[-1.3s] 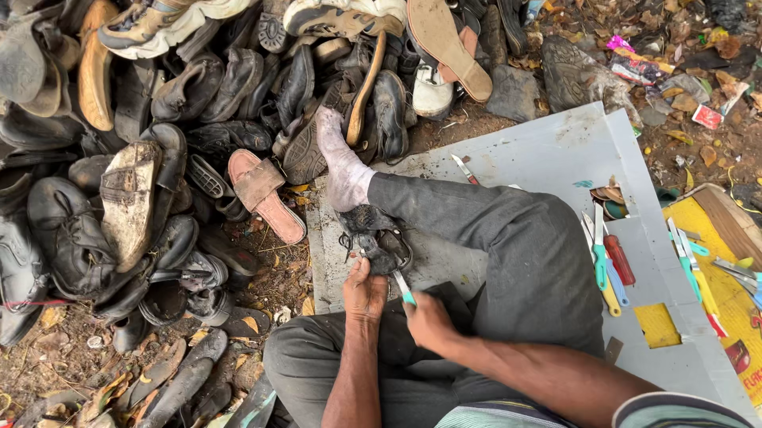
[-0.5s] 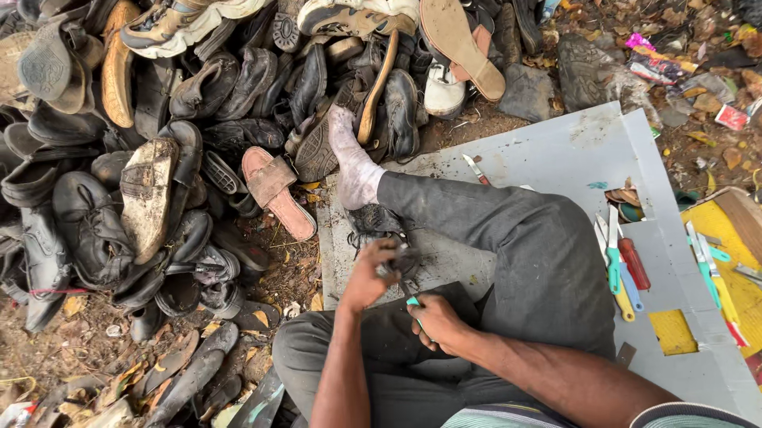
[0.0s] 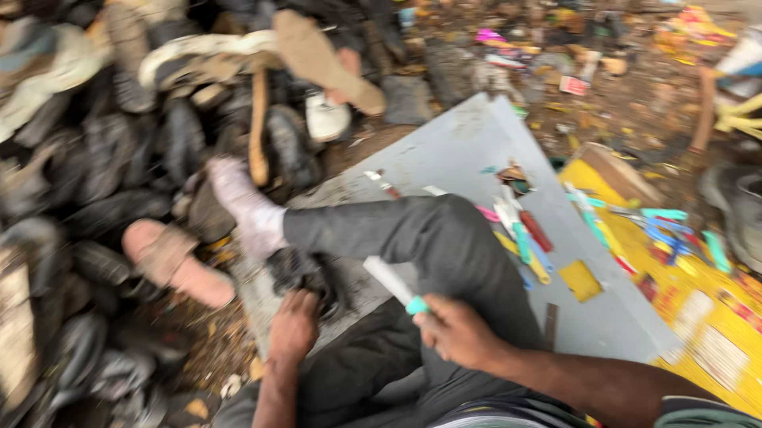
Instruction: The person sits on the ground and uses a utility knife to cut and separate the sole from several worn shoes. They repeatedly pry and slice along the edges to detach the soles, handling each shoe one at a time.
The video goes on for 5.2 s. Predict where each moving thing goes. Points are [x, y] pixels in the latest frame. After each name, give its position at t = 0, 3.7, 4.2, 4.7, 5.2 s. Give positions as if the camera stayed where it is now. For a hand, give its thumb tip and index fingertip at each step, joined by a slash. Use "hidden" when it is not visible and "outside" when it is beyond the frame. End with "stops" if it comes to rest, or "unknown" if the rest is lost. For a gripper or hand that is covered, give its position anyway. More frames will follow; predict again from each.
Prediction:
bunch of plastic-handled knives: hidden [614, 175] [610, 189] [479, 174] hidden
right hand: [416, 316]/[417, 323] [611, 200]/[618, 185] [622, 209]/[631, 195] [488, 199]/[493, 188] [515, 200]/[497, 183]

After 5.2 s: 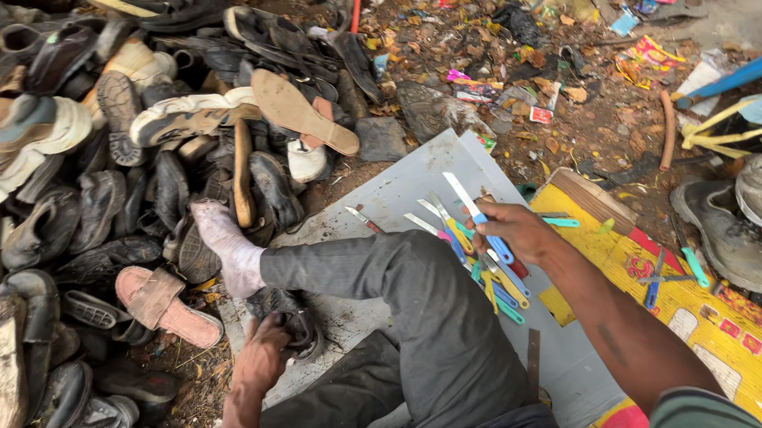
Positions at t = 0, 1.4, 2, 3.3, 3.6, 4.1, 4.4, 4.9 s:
worn black shoe (sole): [288, 321] [300, 320] [306, 325] [263, 343] [263, 344] [264, 336] [271, 328] [280, 336]
blue-handled knife: [481, 221] [319, 385] [331, 371] [300, 383] [296, 396] [315, 381] [317, 345] [326, 376]
left hand: [286, 355]/[289, 346] [309, 325]/[305, 318] [302, 352]/[303, 348] [243, 332]/[243, 337] [228, 336]/[229, 340] [284, 350]/[275, 366] [283, 330]/[287, 345] [272, 335]/[280, 350]
right hand: [481, 229]/[464, 213] [312, 375]/[309, 380] [326, 372]/[323, 374] [303, 381]/[306, 377] [302, 398]/[307, 402] [319, 386]/[325, 391] [317, 346]/[322, 344] [333, 378]/[340, 377]

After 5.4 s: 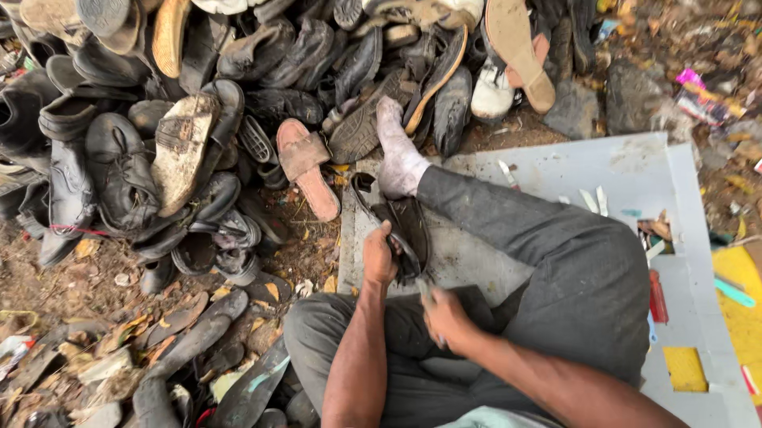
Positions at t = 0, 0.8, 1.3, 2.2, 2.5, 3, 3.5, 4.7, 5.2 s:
worn black shoe (sole): [402, 232] [413, 230] [407, 240] [407, 240] [407, 240] [407, 240] [407, 240] [407, 240] [413, 246]
black shoe upper: [381, 222] [383, 228] [366, 240] [366, 224] [369, 226] [364, 221] [368, 221] hidden hidden
blue-handled knife: [426, 291] [402, 294] [413, 236] [409, 228] [408, 226] hidden hidden [434, 249] [441, 253]
left hand: [388, 224]/[392, 238] [384, 226]/[386, 240] [352, 232]/[338, 223] [378, 221]/[369, 221] [376, 221]/[368, 220] [373, 222]/[365, 222] [368, 221]/[361, 223] outside [396, 256]/[386, 255]
right hand: [422, 292]/[422, 303] [401, 282]/[400, 290] [420, 245]/[418, 234] [405, 225]/[398, 213] [420, 241]/[410, 226] [413, 242]/[405, 233] [414, 265]/[410, 261] [444, 261]/[445, 255] [446, 264]/[442, 254]

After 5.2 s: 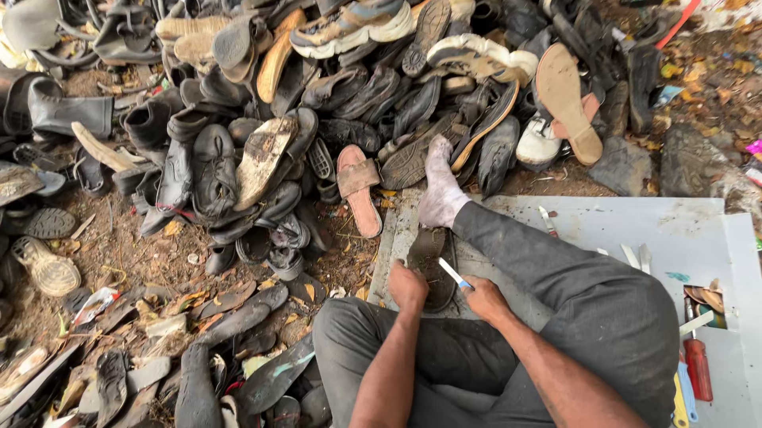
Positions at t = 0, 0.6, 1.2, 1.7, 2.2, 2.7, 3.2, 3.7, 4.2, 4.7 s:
worn black shoe (sole): [431, 266] [430, 266] [438, 263] [308, 279] hidden hidden hidden hidden hidden hidden
blue-handled knife: [457, 277] [453, 268] [458, 267] [472, 257] [429, 252] [427, 257] [426, 264] [437, 246] [455, 273] hidden
pink sandal with brown strap: [360, 190] [360, 190] [360, 190] [360, 190] [360, 190] [360, 190] [360, 190] [363, 189] [419, 233] [437, 268]
small black ribbed sole: [320, 158] [320, 158] [320, 158] [320, 158] [320, 158] [339, 193] hidden hidden hidden hidden
left hand: [415, 274]/[406, 271] [220, 353]/[218, 342] [422, 274]/[414, 280] [254, 303]/[252, 296] [323, 152]/[306, 158] [329, 194]/[323, 193] [247, 188]/[248, 184] [378, 202]/[337, 189] [420, 258]/[385, 230] [436, 264]/[426, 253]
right hand: [460, 289]/[458, 279] [453, 283]/[458, 273] [458, 283]/[461, 286] [470, 277]/[470, 280] [432, 273]/[441, 272] [430, 279]/[439, 275] [429, 285]/[435, 281] [438, 264]/[442, 264] [469, 222]/[460, 217] [451, 255]/[437, 252]

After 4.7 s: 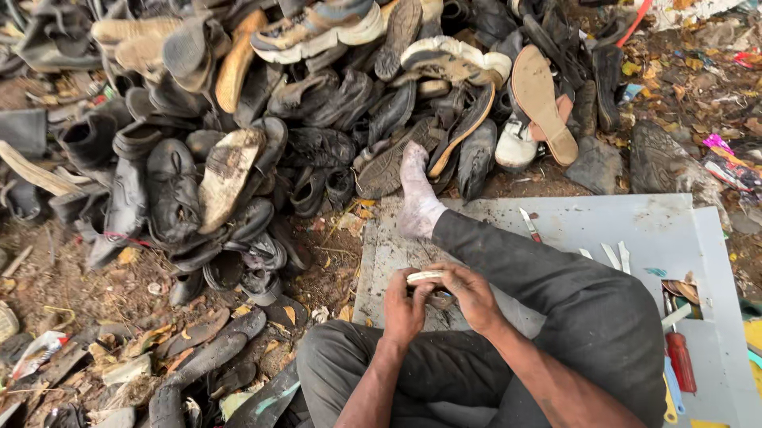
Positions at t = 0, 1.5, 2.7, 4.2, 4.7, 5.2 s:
blue-handled knife: hidden [437, 276] [441, 282] [424, 246] [430, 278] [438, 298]
pink sandal with brown strap: [426, 281] [381, 252] [375, 256] [399, 250] stops
left hand: [429, 282]/[416, 271] [372, 284]/[349, 274] [359, 273]/[347, 270] [399, 225]/[391, 228] [398, 229]/[386, 225] [394, 226]/[387, 222]
right hand: [445, 274]/[429, 270] [456, 291]/[454, 286] [461, 301]/[461, 285] [428, 263]/[431, 237] [437, 303]/[440, 274] [440, 317]/[441, 294]

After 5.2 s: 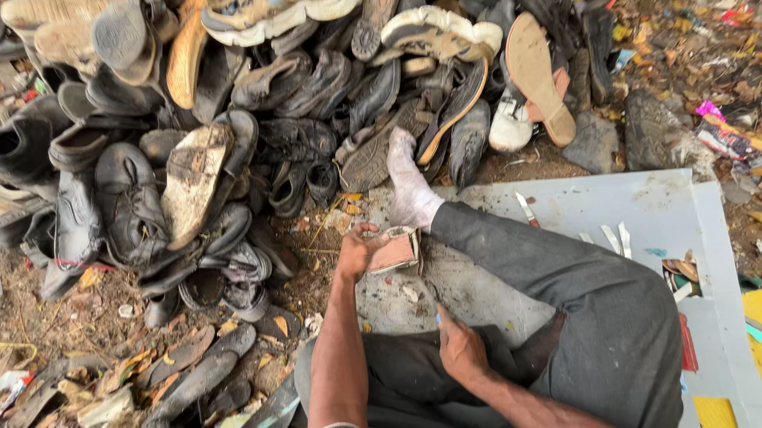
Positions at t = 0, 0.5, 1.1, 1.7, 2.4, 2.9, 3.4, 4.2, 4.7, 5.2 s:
blue-handled knife: [436, 306] [416, 227] [419, 244] [384, 257] [378, 268] [451, 274] [441, 274] [432, 273] [421, 271] [422, 284]
pink sandal with brown strap: [391, 251] [388, 248] [386, 263] [354, 283] [347, 267] [382, 258] [380, 266] [388, 283] [389, 279] [389, 277]
left hand: [387, 236]/[378, 231] [385, 236]/[381, 240] [378, 241]/[374, 241] [341, 262]/[336, 261] [352, 261]/[324, 251] [409, 261]/[395, 244] [411, 270]/[397, 264] [395, 267]/[389, 265] stops
right hand: [441, 328]/[440, 303] [404, 245]/[419, 231] [417, 251]/[417, 241] [384, 278]/[394, 270] [373, 285]/[377, 280] [445, 296]/[447, 287] [439, 296]/[441, 286] [441, 280]/[441, 275] [434, 279]/[432, 269] [444, 294]/[438, 289]

